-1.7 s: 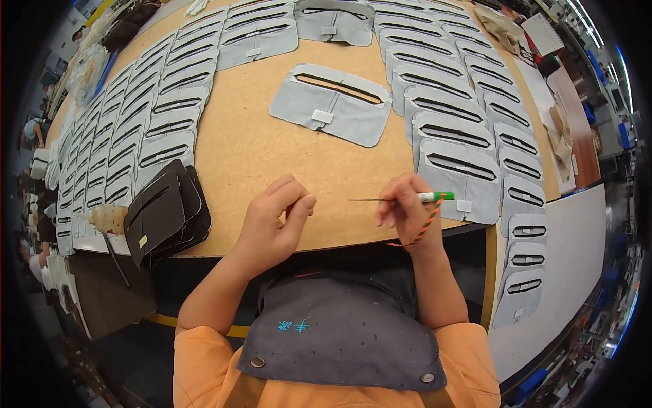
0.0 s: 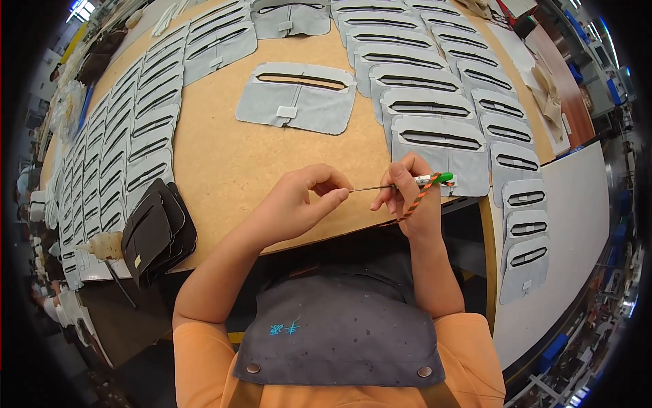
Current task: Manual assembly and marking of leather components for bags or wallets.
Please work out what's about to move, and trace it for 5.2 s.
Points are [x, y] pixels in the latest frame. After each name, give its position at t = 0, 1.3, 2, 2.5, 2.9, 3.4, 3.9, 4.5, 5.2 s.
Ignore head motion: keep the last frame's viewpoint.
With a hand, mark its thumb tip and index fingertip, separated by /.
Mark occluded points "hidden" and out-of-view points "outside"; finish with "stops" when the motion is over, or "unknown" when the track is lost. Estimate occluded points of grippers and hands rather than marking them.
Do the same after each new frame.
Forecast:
green-capped awl with braided cord: [413, 183] [415, 180] [372, 189] [360, 186] [378, 258] [380, 248] [369, 243] [378, 197] [376, 195]
slotted leather panel, grey back and black face: [296, 98] [272, 206] [276, 232] stops
left hand: [343, 194]/[343, 191] [277, 230]/[276, 226] [311, 237]/[314, 216] [310, 241]/[322, 229] [311, 239]/[318, 229] [309, 240]/[321, 226] [312, 242]/[323, 220] [311, 245]/[327, 220] [307, 239]/[320, 219]
right hand: [395, 161]/[395, 179] [389, 178]/[382, 161] [350, 195]/[346, 203] [341, 194]/[342, 204] [358, 251]/[357, 244] [357, 240]/[357, 233] [345, 236]/[344, 228] [357, 199]/[354, 201] [355, 197]/[352, 204]

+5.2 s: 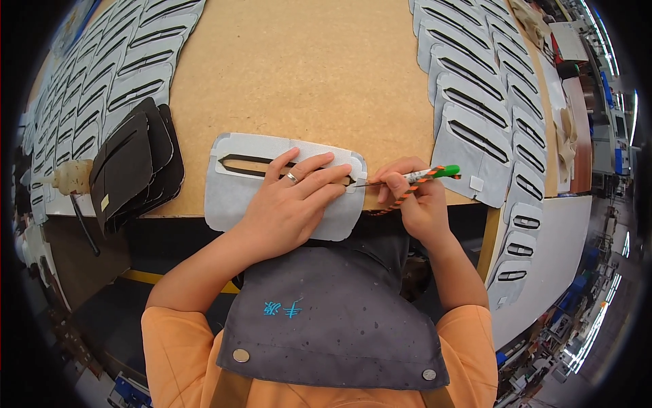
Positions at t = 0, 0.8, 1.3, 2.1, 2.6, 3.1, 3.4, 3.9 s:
green-capped awl with braided cord: [412, 177] [410, 190] [408, 187] [428, 166] [403, 149] [383, 233] [395, 213] [409, 203]
slotted leather panel, grey back and black face: [285, 187] [285, 188] [285, 187] [295, 127] stops
left hand: [317, 204]/[340, 185] [317, 212]/[341, 190] [316, 210]/[346, 191] [262, 178]/[269, 175] [326, 188]/[340, 176] [327, 184]/[342, 170] [326, 184]/[342, 171] [322, 187]/[339, 171]
right hand: [389, 173]/[381, 178] [382, 188]/[380, 188] [382, 185]/[380, 188] [409, 160]/[396, 160] [380, 146]/[373, 154] [360, 216]/[367, 206] [371, 201]/[375, 194] [377, 191]/[384, 185]

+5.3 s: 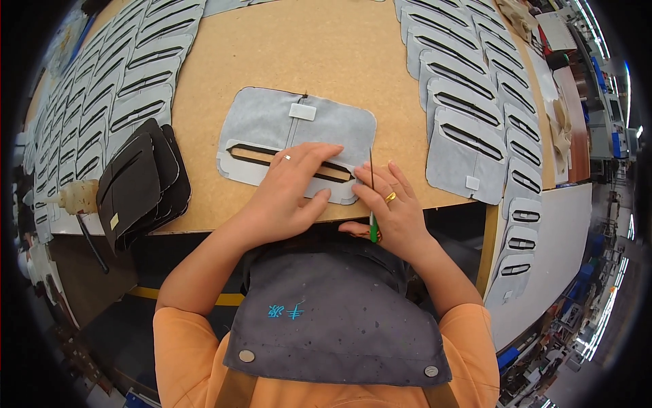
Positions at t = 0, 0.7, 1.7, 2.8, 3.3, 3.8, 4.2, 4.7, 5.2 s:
green-capped awl with braided cord: [373, 209] [415, 139] [409, 134] [382, 190] [370, 215] [381, 149] [393, 184] [374, 198] [385, 179]
slotted leather panel, grey back and black face: [296, 144] [309, 150] [309, 145] [284, 207] [283, 210] [286, 209] [284, 207] stops
left hand: [322, 195]/[339, 155] [234, 126]/[233, 107] [232, 119]/[240, 112] [330, 216]/[332, 184] [330, 216]/[336, 185] [329, 216]/[337, 185] [329, 215]/[334, 178] [330, 208]/[325, 165] [326, 211]/[323, 172]
right hand: [352, 211]/[359, 189] [395, 118]/[391, 131] [388, 122]/[385, 122] [351, 190]/[350, 178] [348, 201]/[345, 188] [354, 162]/[356, 162] [367, 176]/[359, 165] [360, 197]/[349, 179] [362, 175]/[358, 162]

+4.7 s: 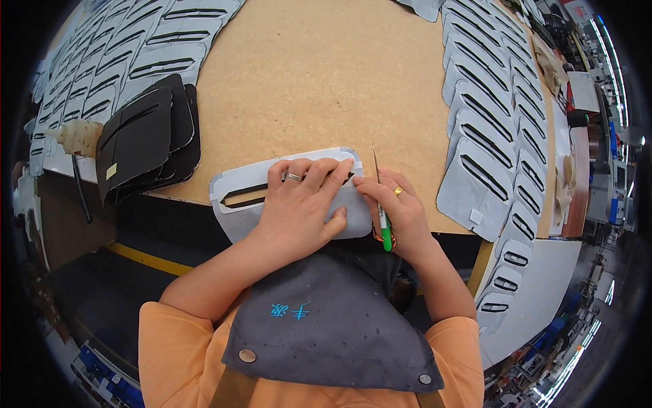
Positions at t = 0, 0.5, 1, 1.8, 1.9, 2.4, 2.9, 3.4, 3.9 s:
green-capped awl with braided cord: [382, 209] [398, 193] [424, 184] [432, 214] [435, 213] [444, 186] [433, 142] stops
slotted leather panel, grey back and black face: [290, 197] [290, 194] [312, 186] [323, 164] [322, 163] [351, 172] [323, 141] stops
left hand: [337, 209]/[343, 166] [332, 211]/[339, 172] [346, 195]/[365, 173] [376, 224]/[382, 187] [372, 222]/[379, 192] [302, 165]/[288, 149] [245, 116]/[249, 104] [254, 108]/[261, 105] [254, 103]/[251, 114]
right hand: [368, 204]/[363, 185] [376, 184]/[376, 170] [399, 177]/[407, 159] [424, 198]/[427, 187] [423, 197]/[427, 186] [432, 162]/[423, 143] [413, 123]/[409, 122] stops

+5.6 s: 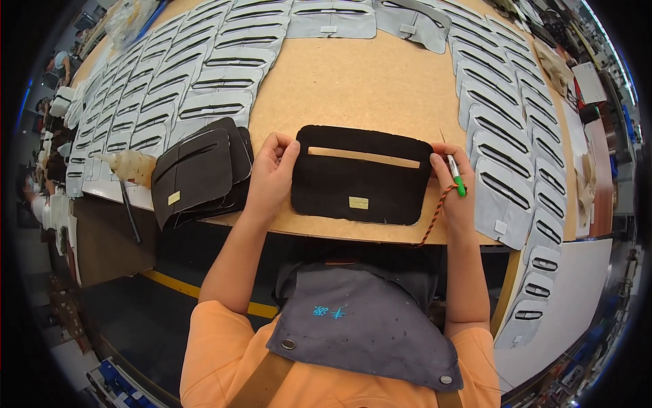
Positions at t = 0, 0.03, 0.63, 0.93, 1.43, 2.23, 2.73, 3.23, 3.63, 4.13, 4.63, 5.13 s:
green-capped awl with braided cord: [453, 167] [452, 167] [448, 166] [443, 164] [440, 164] [438, 167] [439, 166] [449, 167] [445, 172] [453, 180] [468, 207] [470, 211]
slotted leather panel, grey back and black face: [361, 175] [361, 175] [353, 173] [355, 172] [351, 172] [353, 175] [350, 176] [358, 176] [339, 174] [189, 171] stops
slotted leather panel, grey back and black face: [331, 21] [331, 21] [331, 21] [331, 21] [331, 21] [331, 21] [331, 21] [331, 21] [331, 21] [331, 21] [327, 24] [346, 51]
left hand: [296, 142]/[298, 148] [296, 142]/[297, 148] [286, 142]/[289, 148] [288, 138]/[293, 144] [285, 135]/[290, 142] [297, 143]/[290, 136] [286, 139]/[290, 134] [291, 141]/[291, 130] [250, 149]/[249, 133] [132, 170]/[129, 163] [336, 48]/[336, 43] [356, 58]/[363, 51]
right hand: [434, 155]/[431, 150] [434, 155]/[431, 150] [427, 155]/[429, 147] [418, 163]/[424, 146] [418, 164]/[423, 146] [415, 169]/[422, 148] [419, 160]/[421, 153] [429, 157]/[428, 154] [422, 161]/[419, 154] [432, 169]/[429, 159] [457, 194]/[455, 185] [461, 195]/[459, 181]

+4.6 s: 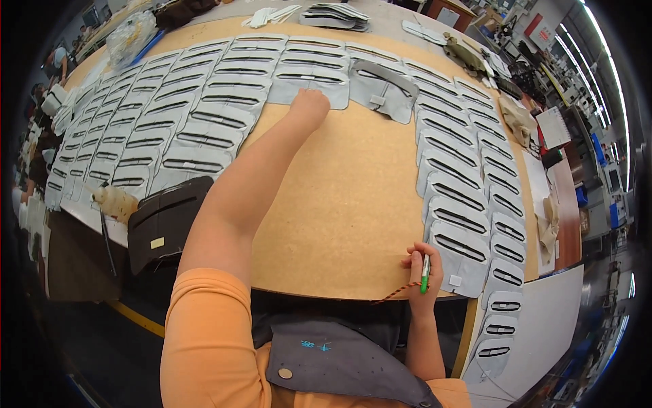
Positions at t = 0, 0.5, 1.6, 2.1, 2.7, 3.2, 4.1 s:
green-capped awl with braided cord: [426, 265] [428, 269] [398, 236] [396, 265] [404, 283] [396, 288] [388, 285]
slotted leather panel, grey back and black face: [309, 90] [322, 124] [313, 257] stops
left hand: [314, 113]/[314, 109] [331, 130]/[337, 123] [340, 276]/[354, 264] [339, 274]/[353, 266] [345, 266]/[352, 261] [337, 272]/[354, 263] [335, 274]/[359, 261]
right hand: [416, 254]/[415, 246] [419, 256]/[418, 243] [380, 236]/[375, 245] [373, 265]/[374, 265] [383, 278]/[383, 270] [378, 279]/[379, 273] [371, 272]/[372, 266]

